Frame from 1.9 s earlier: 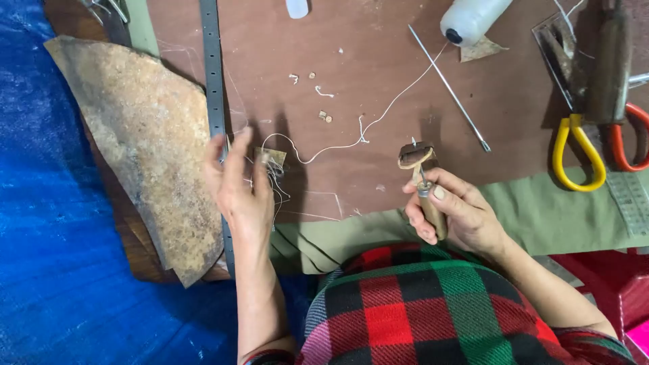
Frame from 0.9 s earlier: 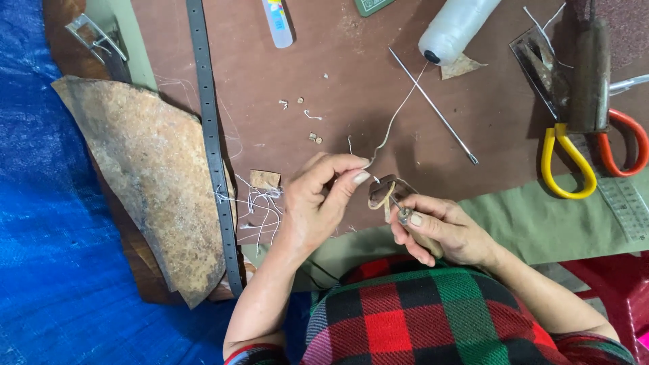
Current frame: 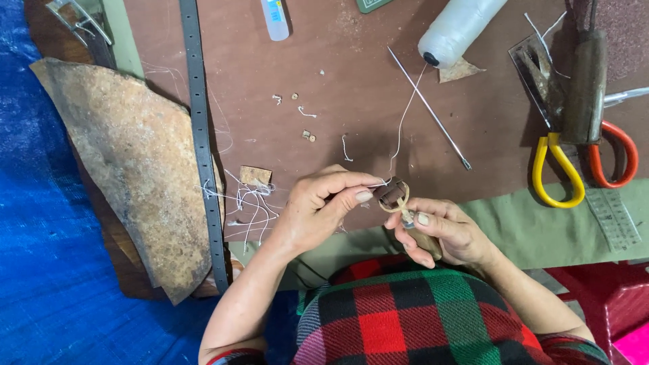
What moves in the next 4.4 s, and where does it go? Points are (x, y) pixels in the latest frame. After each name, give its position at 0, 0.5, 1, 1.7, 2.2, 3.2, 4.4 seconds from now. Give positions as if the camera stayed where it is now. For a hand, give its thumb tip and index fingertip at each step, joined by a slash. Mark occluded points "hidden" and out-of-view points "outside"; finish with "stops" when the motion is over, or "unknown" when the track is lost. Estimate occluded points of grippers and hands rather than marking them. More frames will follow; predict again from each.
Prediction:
brown leather strap with loop: (393, 196) (389, 201) (386, 203) (385, 201) (380, 202) (406, 178) (396, 185)
white thread strand: (396, 153) (394, 152) (398, 151) (395, 154) (396, 150) (394, 135) (384, 131)
left hand: (368, 189)/(377, 180) (372, 192)/(379, 181) (377, 182)/(391, 173) (371, 204)/(382, 172) (378, 182)/(383, 174) (380, 186)/(386, 175) (375, 188)/(390, 147)
right hand: (416, 219)/(389, 224) (413, 223)/(388, 227) (412, 223)/(386, 228) (412, 223)/(385, 229) (407, 223)/(389, 237) (428, 206)/(398, 215) (419, 212)/(391, 219)

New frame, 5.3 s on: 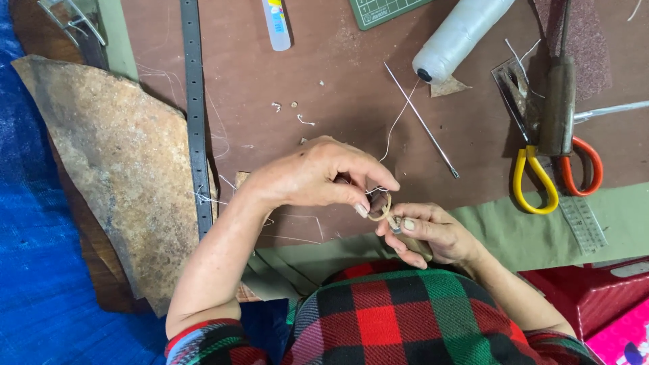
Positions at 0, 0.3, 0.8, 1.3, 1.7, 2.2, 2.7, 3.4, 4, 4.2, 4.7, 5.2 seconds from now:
brown leather strap with loop: (378, 205) (377, 205) (382, 194) (393, 186) (396, 190) (382, 197) (374, 194) (373, 192) (382, 196) (383, 193) (384, 187) (385, 186)
left hand: (374, 210)/(395, 186) (369, 211)/(391, 188) (373, 205)/(379, 183) (368, 184)/(375, 178) (374, 180)/(376, 183) (374, 169)/(366, 174) (371, 164)/(362, 169) (371, 160)/(359, 167) (375, 164)/(367, 169) (375, 159)/(368, 167) (377, 158)/(368, 165) (378, 161)/(373, 171)
right hand: (402, 222)/(384, 235) (402, 224)/(383, 234) (404, 216)/(383, 227) (414, 211)/(387, 215) (415, 214)/(388, 216) (406, 221)/(388, 223) (401, 217)/(383, 222) (397, 217)/(378, 213) (391, 221)/(375, 176) (391, 219)/(375, 176) (391, 215)/(374, 169) (392, 213)/(374, 169)

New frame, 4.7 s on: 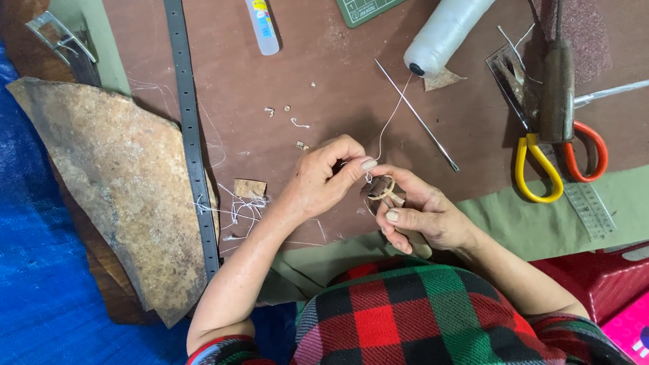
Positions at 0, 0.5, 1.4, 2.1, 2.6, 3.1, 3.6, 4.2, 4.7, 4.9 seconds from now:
white thread strand: (380, 148) (376, 146) (378, 140) (376, 140) (374, 143) (368, 148) (356, 156) (364, 175) stops
left hand: (371, 159)/(363, 166) (372, 163)/(368, 173) (362, 176)/(369, 179) (368, 178)/(373, 175) (367, 180)/(370, 178) (362, 171)/(365, 168) (359, 177)/(359, 177) (372, 201)/(358, 172) (368, 198)/(365, 182) (368, 199)/(364, 185)
right hand: (389, 215)/(369, 170) (390, 214)/(369, 170) (395, 211)/(376, 168) (400, 208)/(379, 166) (401, 210)/(378, 168) (392, 213)/(376, 176) (385, 214)/(372, 175) (381, 215)/(368, 178) (384, 218)/(371, 180) (383, 220)/(370, 179)

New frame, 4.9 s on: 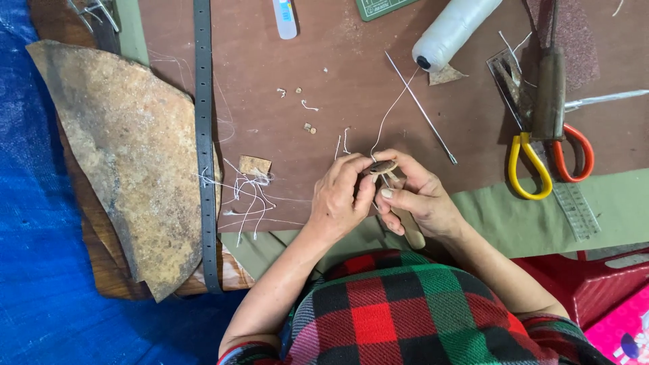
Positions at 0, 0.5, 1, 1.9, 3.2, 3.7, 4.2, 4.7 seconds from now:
wooden-handled awl: (396, 203) (402, 193) (390, 176) stops
brown leather strap with loop: (381, 167) (380, 149) (366, 133) (373, 137) (369, 140) (363, 131) (364, 136) (368, 136)
left hand: (370, 176)/(368, 162) (375, 160)/(372, 148) (362, 143)/(357, 137) stops
right hand: (385, 194)/(375, 155) (402, 168)/(389, 165) (392, 178)/(381, 161) (379, 192)/(383, 159) (390, 193)/(389, 168) (409, 167)/(381, 178) (378, 195)/(383, 156) (380, 198)/(387, 161)

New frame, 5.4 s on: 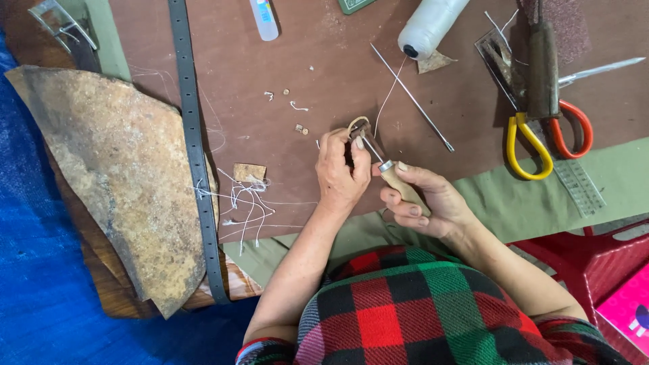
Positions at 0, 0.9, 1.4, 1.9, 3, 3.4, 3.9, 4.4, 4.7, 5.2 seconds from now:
right hand: (401, 167)/(374, 166) (392, 174)/(382, 184) (399, 171)/(372, 168) (404, 159)/(375, 152) (381, 188)/(382, 171) (389, 185)/(382, 174) (398, 173)/(381, 179) (404, 170)/(383, 179) (382, 195)/(387, 180) (384, 188)/(378, 180)

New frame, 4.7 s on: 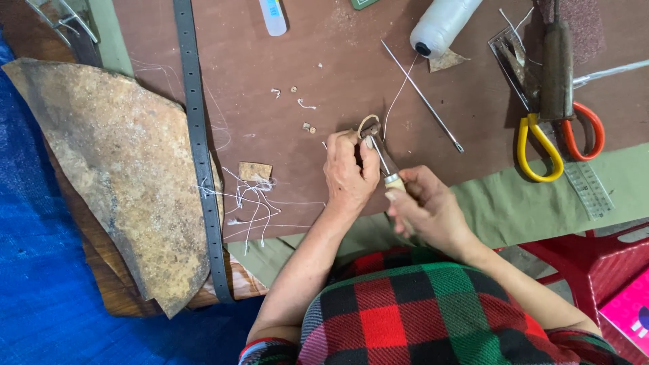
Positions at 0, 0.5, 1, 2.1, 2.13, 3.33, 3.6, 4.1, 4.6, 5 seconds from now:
wooden-handled awl: (396, 187) (399, 183) (410, 183) (428, 186) (429, 184) (464, 96) stops
brown leather strap with loop: (370, 128) (369, 126) (367, 126) (361, 123) stops
white thread strand: (387, 117) (387, 117) (387, 117) (385, 122) (384, 121) (379, 122) (380, 118) (381, 116) (376, 124) (377, 126)
right hand: (390, 195)/(394, 180) (392, 189)/(386, 181) (422, 170)/(397, 193) (425, 201)/(427, 173) (427, 200)/(431, 171) (404, 134)/(404, 127) (375, 135)/(375, 132) (370, 135)/(371, 126) (396, 170)/(391, 170) (383, 140)/(380, 147)

